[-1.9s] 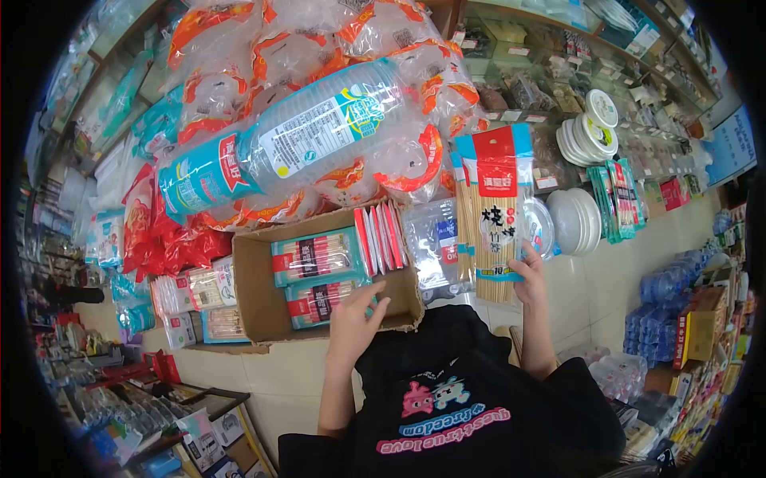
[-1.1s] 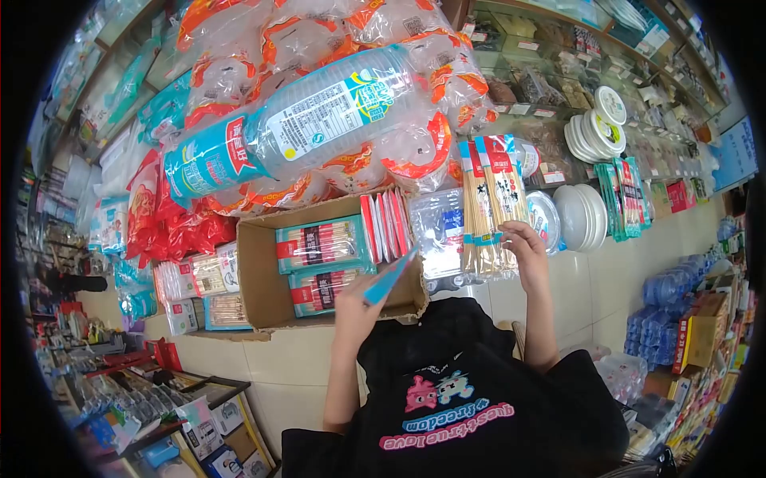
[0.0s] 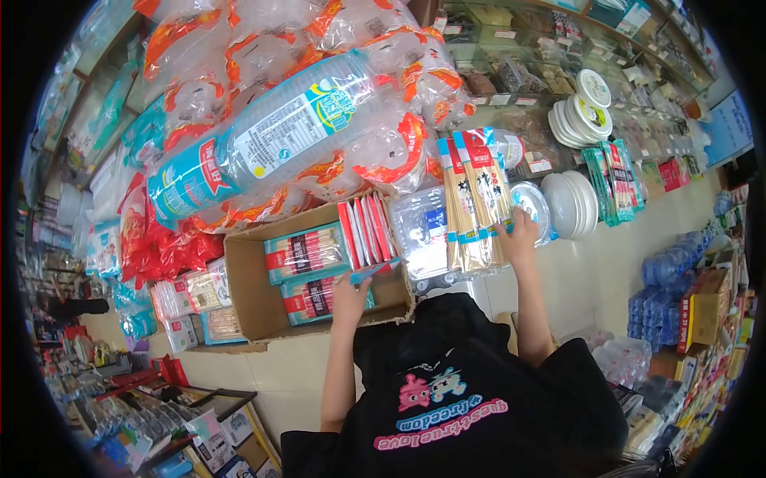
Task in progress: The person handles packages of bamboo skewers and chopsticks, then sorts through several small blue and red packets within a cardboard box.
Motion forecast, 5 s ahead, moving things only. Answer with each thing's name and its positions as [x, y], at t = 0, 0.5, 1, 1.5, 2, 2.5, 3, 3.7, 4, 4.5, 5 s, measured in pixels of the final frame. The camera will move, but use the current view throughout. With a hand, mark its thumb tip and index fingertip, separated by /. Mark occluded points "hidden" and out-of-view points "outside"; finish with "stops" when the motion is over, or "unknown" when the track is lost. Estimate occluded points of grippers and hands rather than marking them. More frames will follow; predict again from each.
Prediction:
bamboo skewer pack with red and blue label: [488, 191] [487, 190] [493, 196] [329, 327] [326, 309] [372, 274] [372, 279] [374, 286] [372, 279] [366, 275] [375, 274]
left hand: [367, 278]/[361, 270] [342, 281]/[333, 270] [353, 298]/[342, 273] [293, 344]/[292, 330] [302, 318]/[307, 312] [366, 287]/[356, 269] [364, 296]/[360, 279] [367, 298]/[366, 281] [363, 290]/[366, 277] [359, 284]/[343, 267] [368, 283]/[356, 270]
right hand: [498, 226]/[516, 207] [496, 221]/[513, 213] [500, 244]/[505, 225] [408, 309]/[408, 300] [486, 240]/[481, 240] [481, 244]/[476, 244] [457, 258]/[454, 249] [403, 290]/[395, 279] [405, 284]/[394, 278] [433, 256]/[434, 235] [479, 233]/[498, 217]

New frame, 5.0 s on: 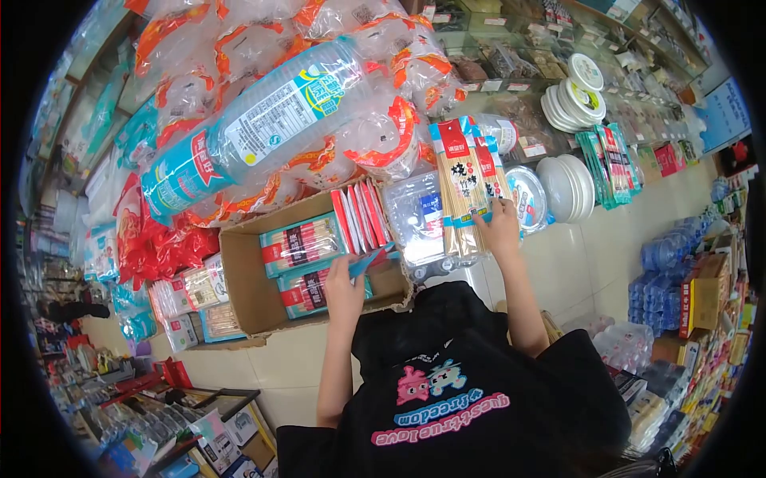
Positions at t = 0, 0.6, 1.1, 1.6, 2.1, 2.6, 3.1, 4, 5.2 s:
bamboo skewer pack with red and blue label: [463, 185] [453, 185] [358, 251] [374, 259] [374, 268] [368, 268] [371, 264] stops
bamboo skewer pack with red and blue label: [493, 182] [493, 182] [493, 182] [493, 182] [493, 182] [493, 182] [493, 182] [485, 190] [434, 226]
left hand: [364, 270]/[352, 257] [362, 276]/[363, 279] [359, 287]/[366, 271] [364, 283]/[357, 283] [365, 281]/[360, 275] [362, 280]/[341, 266] [362, 279]/[349, 259] [366, 288]/[342, 268] [372, 305]/[357, 274]
right hand: [475, 216]/[493, 200] [468, 212]/[468, 206] [398, 272]/[395, 264] [390, 258]/[388, 249] [400, 267]/[391, 259] [441, 228]/[439, 212] [395, 263]/[390, 248] [486, 214]/[510, 190] [452, 252]/[458, 218]

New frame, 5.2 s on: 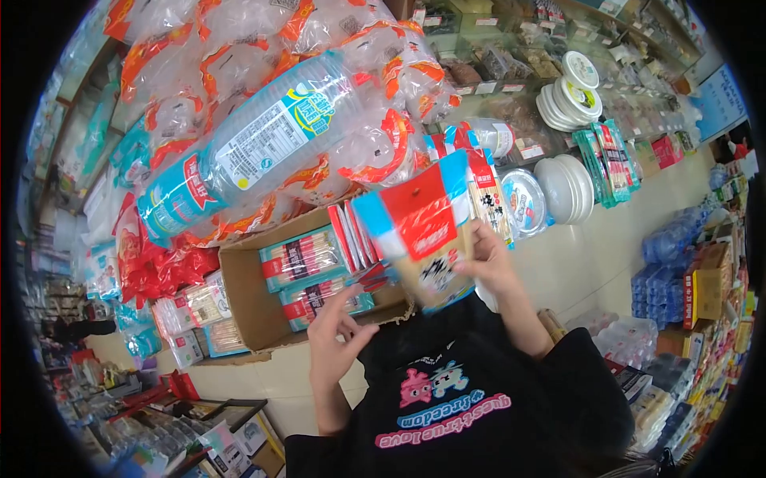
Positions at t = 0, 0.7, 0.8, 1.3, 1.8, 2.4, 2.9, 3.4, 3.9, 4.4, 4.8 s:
bamboo skewer pack with red and blue label: [431, 245] [380, 299] [375, 293] [380, 288] [380, 288] [380, 288] [380, 288] [380, 288] [380, 288] [380, 288] hidden
short bamboo skewer pack with red and blue label: [488, 201] [488, 201] [488, 201] [488, 201] [488, 201] [486, 202] [487, 205] [433, 225] stops
left hand: [373, 324]/[357, 294] [374, 308]/[372, 293] [376, 306]/[370, 292] [341, 314]/[340, 302] [366, 332]/[375, 300] [385, 352]/[390, 321] [382, 345]/[385, 317] [386, 341]/[391, 315] [390, 343]/[394, 316] [365, 320]/[358, 299] [371, 320]/[375, 311]
right hand: [451, 268]/[455, 234] [398, 302]/[384, 291] [399, 300]/[389, 290] [422, 273]/[414, 263] [429, 266]/[422, 259] [486, 224]/[514, 198] [495, 219]/[490, 209] [472, 217]/[484, 200] [478, 215]/[484, 208] [504, 206]/[513, 208] [495, 220]/[505, 218]

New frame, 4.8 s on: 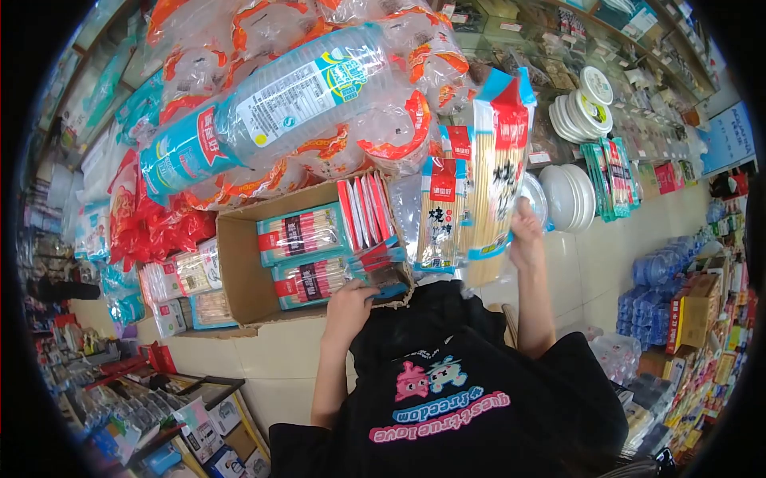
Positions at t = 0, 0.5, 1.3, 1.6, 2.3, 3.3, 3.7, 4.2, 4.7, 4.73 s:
long bamboo skewer pack with red and blue label: [498, 179] [364, 220] [320, 293] [337, 319] [381, 288] [379, 267] [384, 280] stops
left hand: [369, 302]/[373, 293] [367, 301]/[365, 292] [349, 291]/[346, 282] [353, 297]/[344, 287] [352, 300]/[351, 278] [366, 274]/[366, 264] [366, 293]/[372, 273] [367, 290]/[377, 266] [375, 287]/[384, 263] [377, 286]/[384, 263]
right hand: [507, 211]/[517, 211] [400, 243]/[420, 247] [397, 286]/[390, 260] [399, 289]/[389, 258] [414, 293]/[398, 261] [404, 260]/[405, 255] [412, 270]/[404, 267] [415, 271]/[407, 269] [428, 251]/[422, 247] [435, 245]/[430, 240]

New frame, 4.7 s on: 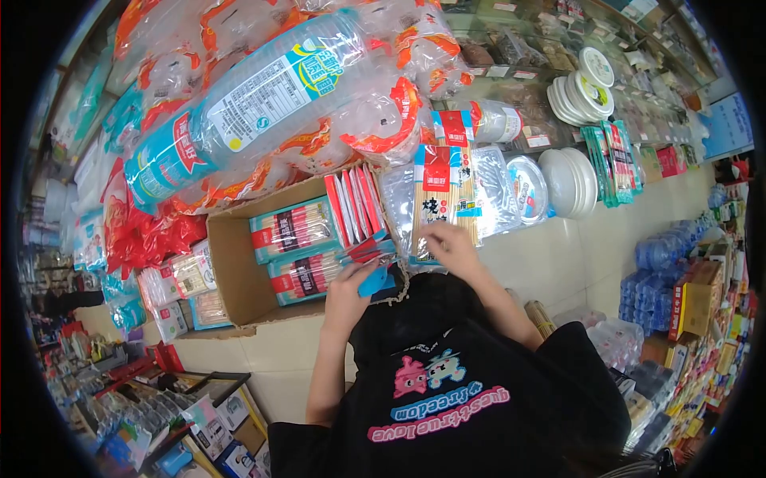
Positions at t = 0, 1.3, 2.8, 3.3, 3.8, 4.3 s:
long bamboo skewer pack with red and blue label: [376, 276] [377, 272] hidden hidden [373, 276] [380, 296]
long bamboo skewer pack with red and blue label: [462, 178] [495, 172] [335, 264] [257, 310] [253, 278] [240, 338]
left hand: [369, 284]/[376, 260] [377, 273]/[376, 262] [348, 316]/[338, 289] [269, 315]/[262, 304] [272, 301]/[266, 289] [259, 341]/[253, 331]
right hand: [428, 239]/[423, 234] [503, 201]/[502, 187] [397, 298]/[390, 288] [398, 272]/[392, 259] [396, 271]/[393, 265] [403, 297]/[400, 290]

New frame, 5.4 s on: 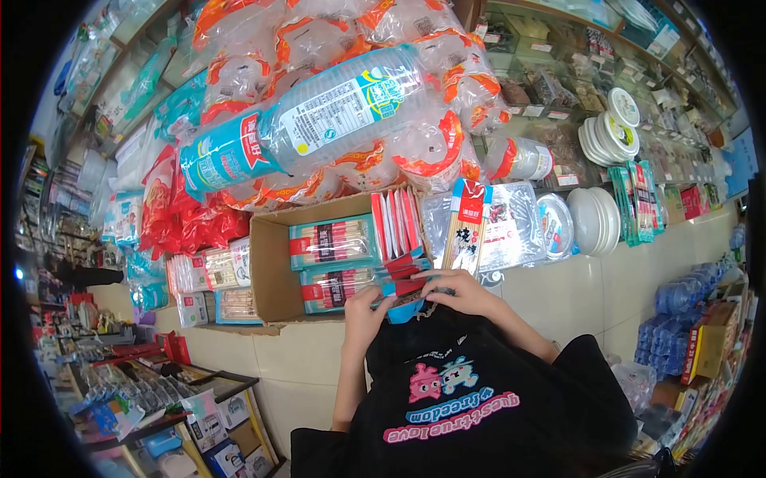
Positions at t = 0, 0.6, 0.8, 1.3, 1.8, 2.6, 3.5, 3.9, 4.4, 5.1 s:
long bamboo skewer pack with red and blue label: [406, 312] [406, 312] [406, 312] [406, 312] [406, 312] [406, 312] [411, 297] stops
left hand: [394, 299]/[382, 297] [391, 298]/[381, 295] [397, 301]/[390, 292] [387, 292]/[370, 273] [398, 291]/[381, 271] [382, 295]/[369, 270] [389, 303]/[391, 289] [387, 298]/[384, 291] [393, 295]/[373, 267] [390, 296]/[383, 274]
right hand: [429, 299]/[423, 295] [426, 284]/[420, 291] [428, 282]/[423, 287] [432, 282]/[425, 260] [426, 279]/[430, 271] [436, 263]/[434, 249] [434, 283]/[440, 276] [434, 282]/[438, 272] [480, 235]/[491, 215] [464, 233]/[465, 230]

